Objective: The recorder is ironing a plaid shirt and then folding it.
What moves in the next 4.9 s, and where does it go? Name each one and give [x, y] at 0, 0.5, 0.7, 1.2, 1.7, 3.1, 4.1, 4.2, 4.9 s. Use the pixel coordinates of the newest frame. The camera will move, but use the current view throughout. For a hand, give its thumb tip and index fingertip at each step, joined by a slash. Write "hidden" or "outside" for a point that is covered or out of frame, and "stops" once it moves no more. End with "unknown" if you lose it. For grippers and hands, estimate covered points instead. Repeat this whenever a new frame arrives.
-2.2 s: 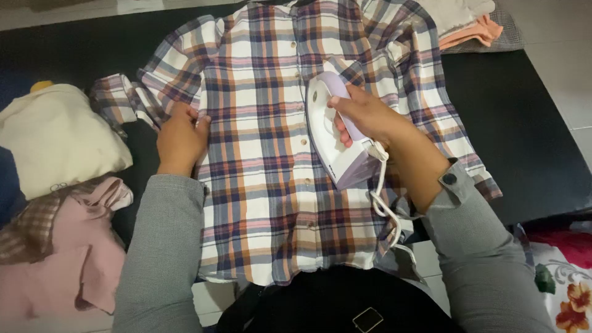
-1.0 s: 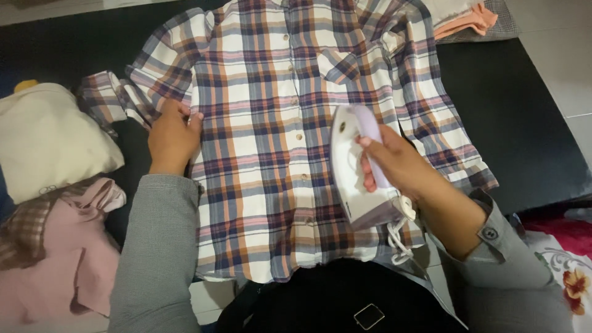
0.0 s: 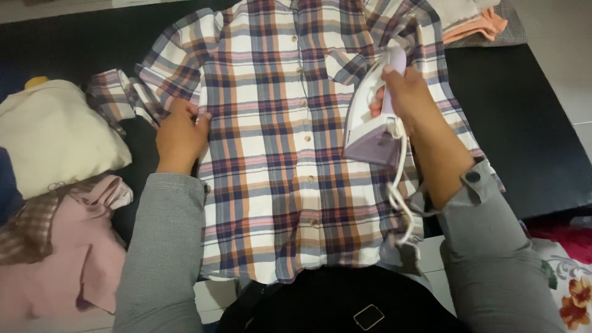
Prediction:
white and purple iron: [377, 109] [377, 114] [372, 127] [353, 140] [336, 114] [299, 171] [266, 165] [266, 167] [266, 154]
left hand: [207, 115]/[192, 111] [208, 114]/[192, 112] [207, 114]/[191, 110] [208, 115]/[192, 112] [207, 115]/[191, 112] [212, 158]/[215, 143] [144, 106]/[141, 100] [129, 105]/[127, 99] [175, 106]/[168, 91]
right hand: [386, 68]/[383, 77] [383, 74]/[381, 83] [378, 90]/[374, 95] [350, 114]/[349, 117] [329, 82]/[330, 86] [301, 159]/[291, 135] [256, 144]/[255, 135] [257, 146]/[255, 135] [258, 132]/[257, 120]

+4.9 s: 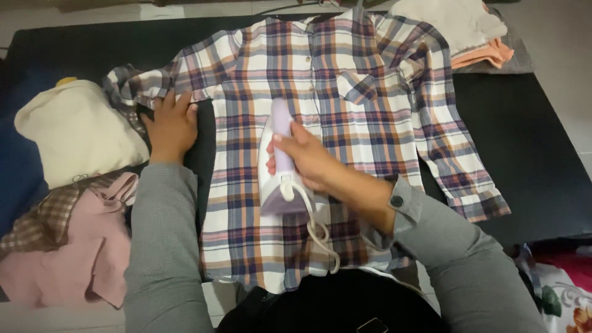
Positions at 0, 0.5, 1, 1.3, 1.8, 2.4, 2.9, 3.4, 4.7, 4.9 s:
white and purple iron: [282, 160] [281, 134] [281, 129] [277, 128] [267, 144] [256, 146] [253, 147] [269, 151] [289, 120] [289, 114]
left hand: [196, 108]/[191, 94] [206, 104]/[196, 111] [223, 131]/[211, 126] [225, 134]/[210, 121] [225, 139]/[212, 122] [212, 133]/[204, 132] [210, 133]/[207, 136] [214, 116]/[205, 102] [250, 140]/[250, 115] [249, 140]/[249, 114]
right hand: [276, 138]/[275, 126] [275, 105]/[272, 103] [275, 97]/[270, 97] [270, 93]/[266, 100] [259, 108]/[251, 114] [244, 109]/[236, 117] [240, 110]/[234, 117] [260, 117]/[255, 122] [288, 81]/[283, 89] [288, 77]/[284, 84]

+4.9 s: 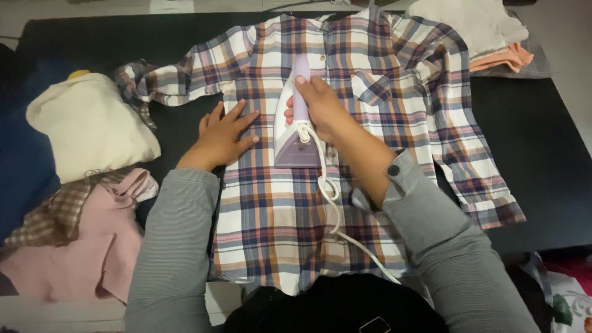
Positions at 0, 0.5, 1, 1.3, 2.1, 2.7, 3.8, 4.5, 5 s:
white and purple iron: [298, 116] [296, 113] [288, 138] [292, 119] [289, 137] [290, 154] [287, 198] [269, 206] [259, 194]
left hand: [257, 140]/[257, 115] [303, 96]/[283, 61] [288, 124]/[277, 76] [295, 102]/[285, 56] [294, 122]/[284, 77] [294, 142]/[282, 96] [294, 189]/[278, 142] [275, 194]/[257, 149] [264, 181]/[245, 136]
right hand: [298, 78]/[294, 85] [405, 118]/[400, 112] [394, 134]/[390, 119] stops

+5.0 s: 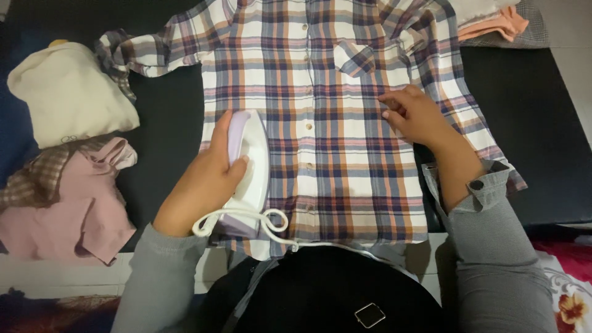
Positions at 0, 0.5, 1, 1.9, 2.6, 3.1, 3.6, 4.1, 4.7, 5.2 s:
white and purple iron: [240, 172] [228, 158] [223, 177] [251, 165] [271, 172] [265, 199] [269, 187] [260, 200] [284, 181] [281, 192]
left hand: [246, 159]/[226, 110] [230, 144]/[209, 97] [222, 167]/[204, 119] [254, 156]/[244, 104] [277, 162]/[270, 112] [270, 192]/[263, 138] [274, 178]/[264, 127] [265, 192]/[256, 141] [291, 171]/[279, 121] [288, 183]/[274, 132]
right hand: [385, 115]/[382, 99] [384, 116]/[381, 100] [383, 116]/[380, 100] [383, 116]/[381, 101] [382, 117]/[380, 101] [373, 130]/[367, 115] [323, 230]/[306, 227] [334, 239]/[320, 233] [416, 175]/[412, 159] [422, 171]/[428, 164]

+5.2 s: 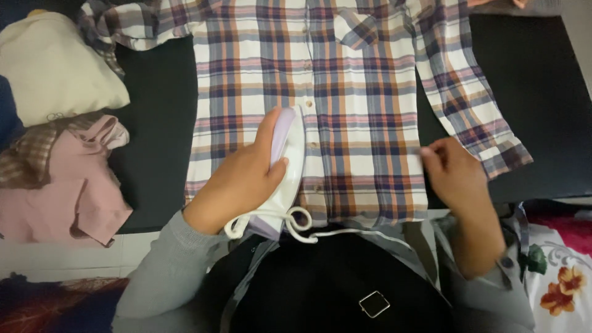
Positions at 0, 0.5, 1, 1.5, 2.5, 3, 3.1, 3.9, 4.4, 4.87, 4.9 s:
white and purple iron: [279, 171] [256, 178] [235, 167] [247, 136] [279, 99] [280, 89] [279, 85] [278, 107] [277, 131] [274, 137] [274, 138]
left hand: [287, 161]/[272, 108] [258, 171]/[241, 118] [235, 157]/[211, 106] [250, 121]/[236, 67] [283, 81]/[269, 29] [286, 72]/[273, 18] [285, 66]/[272, 13] [286, 93]/[273, 35] [283, 117]/[271, 61] [280, 125]/[268, 71] [279, 125]/[268, 71]
right hand: [427, 149]/[433, 142] [415, 151]/[427, 160] [413, 152]/[428, 167] [413, 152]/[425, 144] [412, 146]/[422, 145] [413, 148]/[422, 147] [413, 145]/[423, 145] [404, 105]/[419, 95] [422, 99]/[429, 86] [420, 129]/[434, 105] [422, 133]/[433, 107]

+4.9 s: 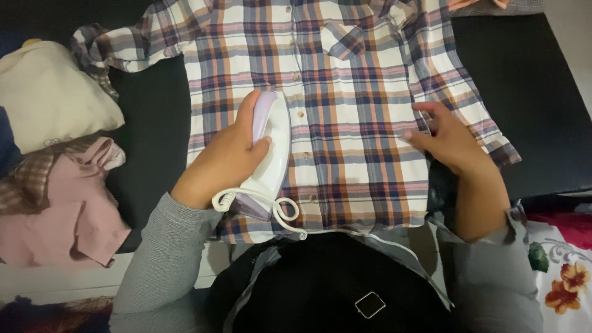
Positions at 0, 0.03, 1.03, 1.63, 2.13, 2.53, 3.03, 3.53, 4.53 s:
white and purple iron: [264, 154] [264, 154] [263, 169] [257, 184] [250, 151] [237, 164] [220, 163] [210, 157] [230, 189]
left hand: [268, 141]/[253, 90] [267, 141]/[253, 90] [268, 157]/[250, 106] [260, 176]/[243, 125] [254, 136]/[235, 85] [237, 150]/[216, 101] [220, 153]/[194, 108] [209, 145]/[182, 101] [228, 182]/[203, 135]
right hand: [409, 134]/[420, 109] [410, 138]/[420, 111] [447, 143]/[446, 132] [527, 141]/[546, 119] [521, 141]/[533, 128] [522, 143]/[534, 129] stops

